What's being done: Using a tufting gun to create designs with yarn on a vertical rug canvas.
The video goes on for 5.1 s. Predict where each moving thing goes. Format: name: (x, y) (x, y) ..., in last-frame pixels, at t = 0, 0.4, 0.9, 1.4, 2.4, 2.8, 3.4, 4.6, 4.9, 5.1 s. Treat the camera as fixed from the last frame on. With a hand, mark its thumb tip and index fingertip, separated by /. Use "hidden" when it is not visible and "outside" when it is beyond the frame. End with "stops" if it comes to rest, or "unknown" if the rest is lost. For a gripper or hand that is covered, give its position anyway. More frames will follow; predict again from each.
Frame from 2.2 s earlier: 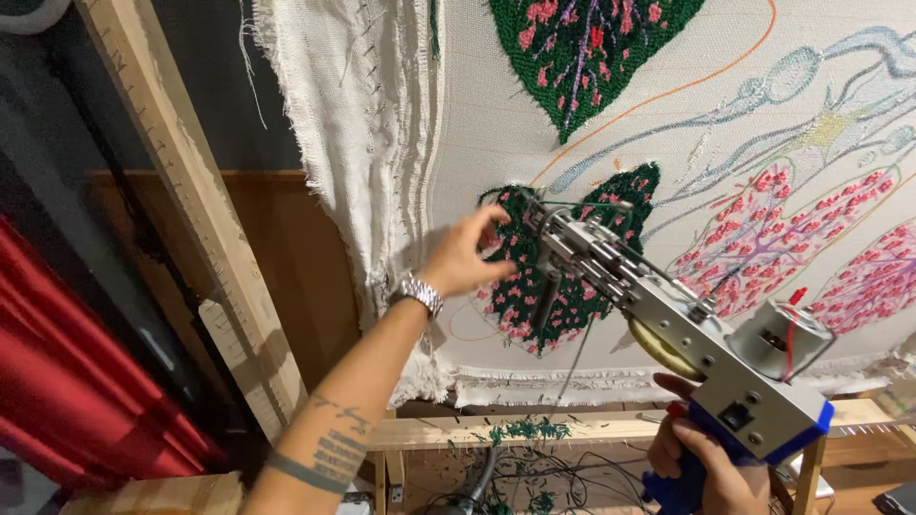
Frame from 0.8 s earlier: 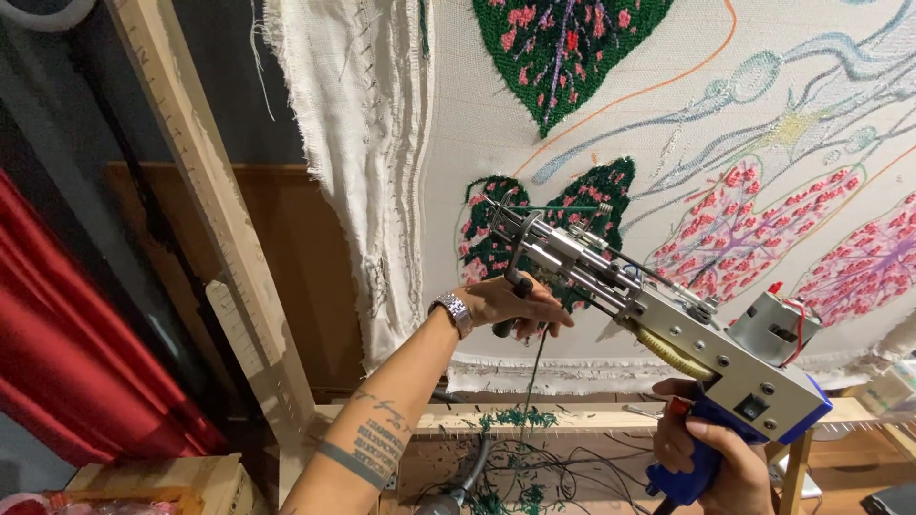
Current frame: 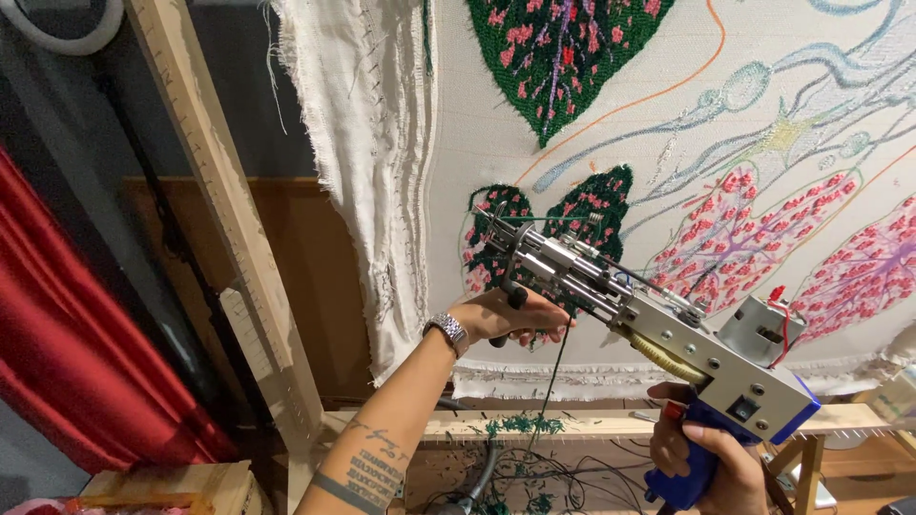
silver and blue tufting gun: (667, 329) (671, 333) (661, 314) (647, 303) (627, 301) (614, 299) (632, 313) (707, 311) stops
green yarn strand: (564, 340) (554, 347) (553, 336) (534, 342) (508, 370) (501, 376) (530, 366) (585, 353) stops
left hand: (565, 319)/(568, 327) (569, 341)/(559, 340) (565, 322)/(566, 308) (550, 306)/(559, 301) (521, 324)/(522, 326) (515, 332)/(514, 331) (530, 340)/(525, 332) (495, 271)/(502, 239) (497, 258)/(507, 250) (490, 249)/(500, 246)
right hand: (694, 429)/(656, 393) (705, 433)/(665, 398) (703, 414)/(671, 392) (694, 385)/(662, 370) (720, 326)/(639, 345) (710, 317)/(639, 358) (748, 349)/(646, 365) (834, 368)/(726, 341) (829, 366)/(710, 362) (826, 366)/(710, 363)

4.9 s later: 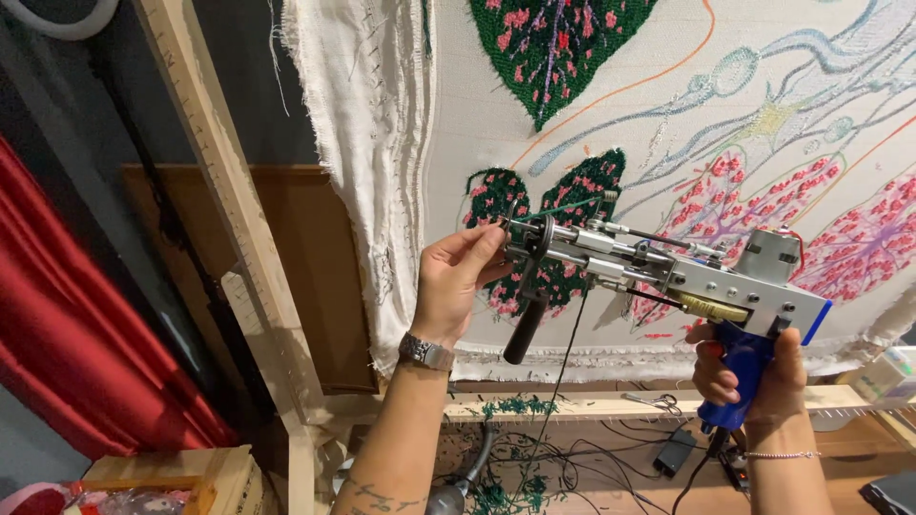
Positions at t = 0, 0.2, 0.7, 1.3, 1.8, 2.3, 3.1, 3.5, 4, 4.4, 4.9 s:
silver and blue tufting gun: (690, 282) (689, 282) (687, 285) (690, 285) (704, 292) (705, 297) (694, 297) (691, 298) (701, 292) (696, 288) (660, 277)
green yarn strand: (577, 322) (571, 325) (563, 324) (570, 321) (583, 328) (585, 331) (566, 333) (562, 336) (575, 326) (571, 326) (553, 324)
left hand: (490, 236)/(500, 228) (484, 227)/(493, 225) (486, 238)/(484, 214) (492, 235)/(501, 225) (490, 237)/(498, 238) (536, 215)/(540, 205) (535, 223)/(538, 223) (536, 216)/(535, 220) (488, 235)/(497, 232) (479, 246)/(486, 255) (511, 326)/(525, 286)
right hand: (802, 335)/(693, 336) (799, 335)/(693, 337) (797, 338)/(692, 335) (804, 341)/(698, 333) (820, 352)/(708, 344) (829, 356)/(716, 344) (812, 354)/(702, 342) (808, 356)/(700, 347) (820, 352)/(710, 336) (812, 346)/(709, 337) (769, 326)/(676, 327)

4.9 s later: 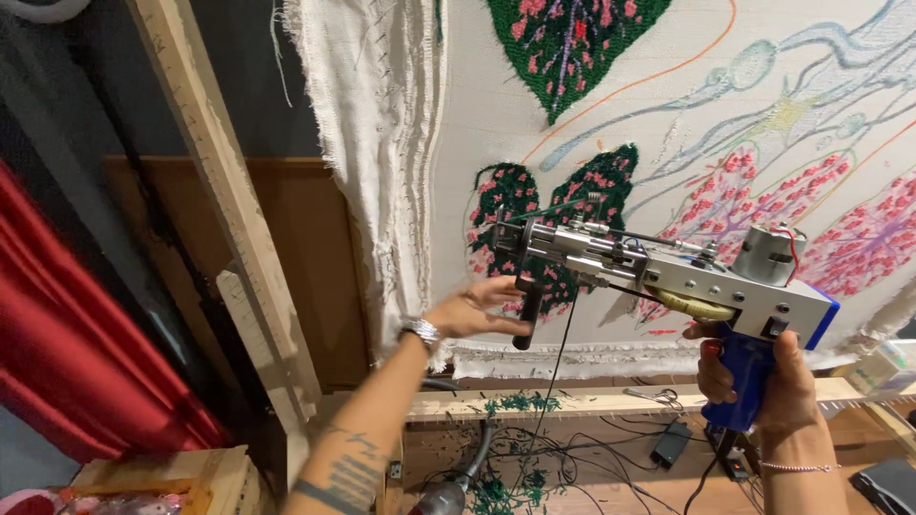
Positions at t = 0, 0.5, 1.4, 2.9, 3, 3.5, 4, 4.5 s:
silver and blue tufting gun: (680, 282) (633, 257) (595, 250) (566, 248) (569, 248) (620, 259) (646, 266) (648, 274)
green yarn strand: (567, 329) (517, 325) (512, 320) (518, 320) (506, 320) (517, 321) (536, 324) (549, 330)
left hand: (524, 332)/(537, 289) (543, 273)/(543, 275) (530, 263)/(522, 270) (516, 240)/(511, 241) (515, 240)/(510, 241) (549, 256)/(554, 263) (522, 223)/(537, 237) (483, 192)/(477, 196)
right hand: (796, 335)/(695, 334) (679, 300)/(645, 302) (612, 288)/(604, 293) (550, 292)/(555, 302) (555, 289)/(561, 300) (624, 318)/(619, 300) (654, 325)/(643, 307) (660, 337)/(648, 324)

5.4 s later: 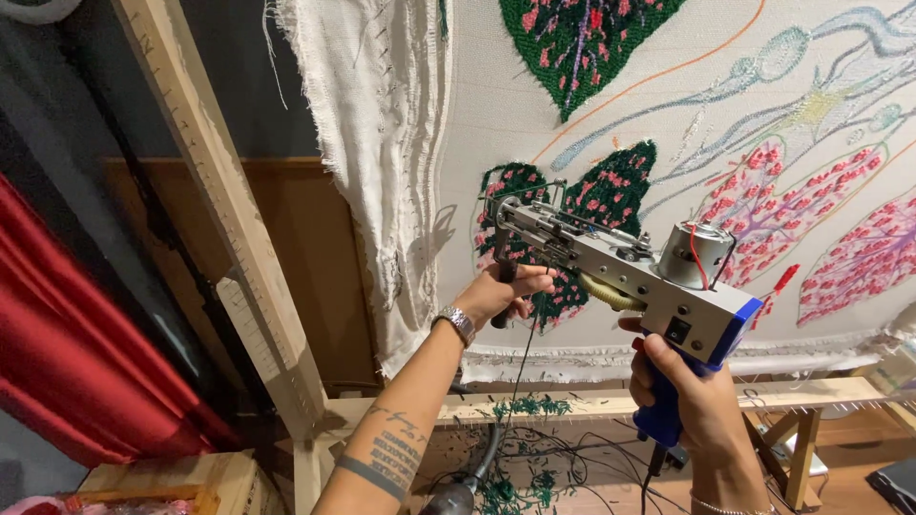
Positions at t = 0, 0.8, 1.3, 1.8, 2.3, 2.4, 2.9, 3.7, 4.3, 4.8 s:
silver and blue tufting gun: (633, 276) (620, 267) (595, 257) (582, 258) (583, 251) (582, 250) (596, 244) (646, 270) (623, 262) (615, 259)
green yarn strand: (531, 335) (528, 330) (517, 328) (508, 324) (506, 320) (502, 319) (516, 324) (552, 332) (533, 330) (532, 326)
left hand: (546, 280)/(552, 274) (549, 282)/(542, 284) (545, 262)/(539, 261) (528, 257)/(518, 260) (529, 249)/(526, 247) (529, 248)/(525, 243) (533, 237)/(530, 235) (569, 269)/(578, 266) (554, 278)/(549, 281) (556, 268)/(552, 274)
right hand: (651, 341)/(628, 325) (630, 323)/(617, 314) (597, 313)/(597, 312) (573, 307)/(578, 313) (579, 304)/(578, 310) (579, 305)/(581, 310) (594, 297)/(595, 296) (667, 337)/(646, 321) (635, 318)/(617, 310) (622, 314)/(610, 308)

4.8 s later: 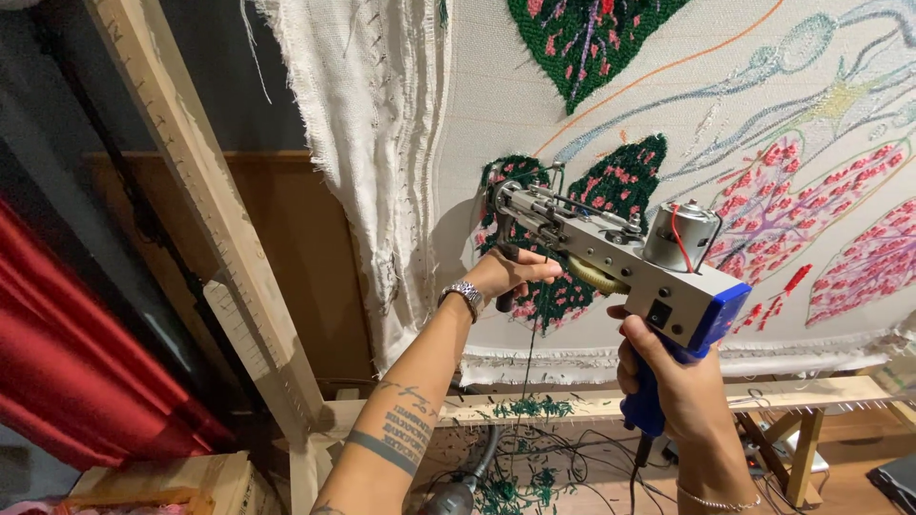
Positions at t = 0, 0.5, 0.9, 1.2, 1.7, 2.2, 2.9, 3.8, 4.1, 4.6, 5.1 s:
silver and blue tufting gun: (621, 262) (587, 258) (591, 260) (595, 251) (613, 252) (662, 279) (631, 265) (594, 255) (598, 252) (613, 253) (669, 279)
green yarn strand: (534, 329) (522, 328) (523, 327) (498, 312) (528, 326) (547, 334) (541, 332) (515, 323) (518, 321) (537, 328) (549, 337)
left hand: (559, 269)/(555, 275) (540, 251)/(539, 253) (541, 246)/(534, 245) (536, 237)/(535, 237) (544, 243)/(537, 232) (575, 270)/(571, 274) (558, 277)/(552, 274) (538, 248)/(538, 250) (542, 244)/(538, 241) (542, 241)/(545, 236) (576, 263)/(582, 268)
right hand: (629, 321)/(616, 314) (582, 316)/(590, 328) (585, 317)/(590, 327) (589, 309)/(595, 315) (613, 312)/(606, 304) (683, 344)/(662, 327) (642, 325)/(625, 314) (587, 312)/(594, 323) (595, 307)/(601, 310) (612, 310)/(607, 307) (693, 344)/(663, 327)

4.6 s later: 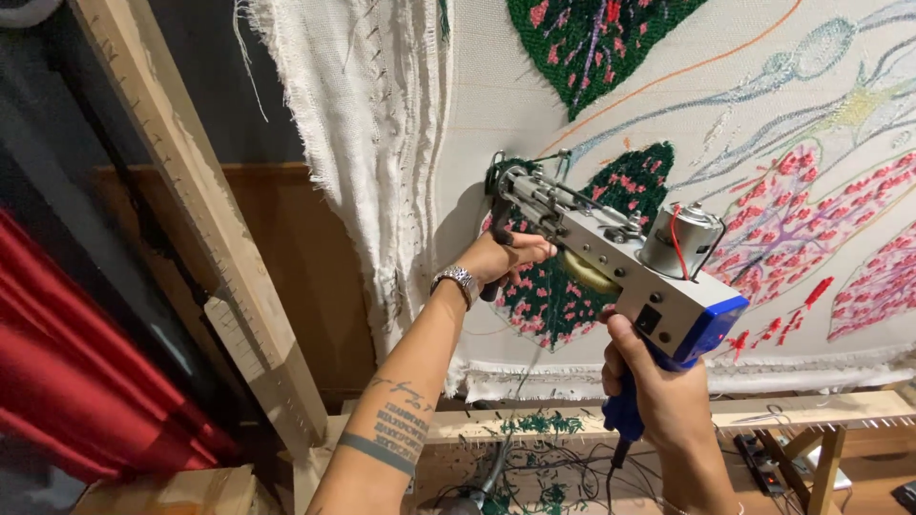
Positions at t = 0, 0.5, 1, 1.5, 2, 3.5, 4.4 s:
silver and blue tufting gun: (618, 263) (677, 292) (657, 283) (642, 276) (613, 272) (684, 290) (651, 278)
left hand: (545, 251)/(549, 245) (580, 274)/(587, 278) (561, 303)/(553, 304) (565, 285)/(560, 288) (556, 268)/(551, 275) (583, 270)/(592, 272) (569, 287)/(568, 289)
right hand: (616, 325)/(611, 321) (702, 362)/(671, 342) (679, 357)/(652, 341) (657, 339)/(636, 329) (612, 335)/(614, 346) (707, 363)/(676, 346) (669, 341)/(646, 334)

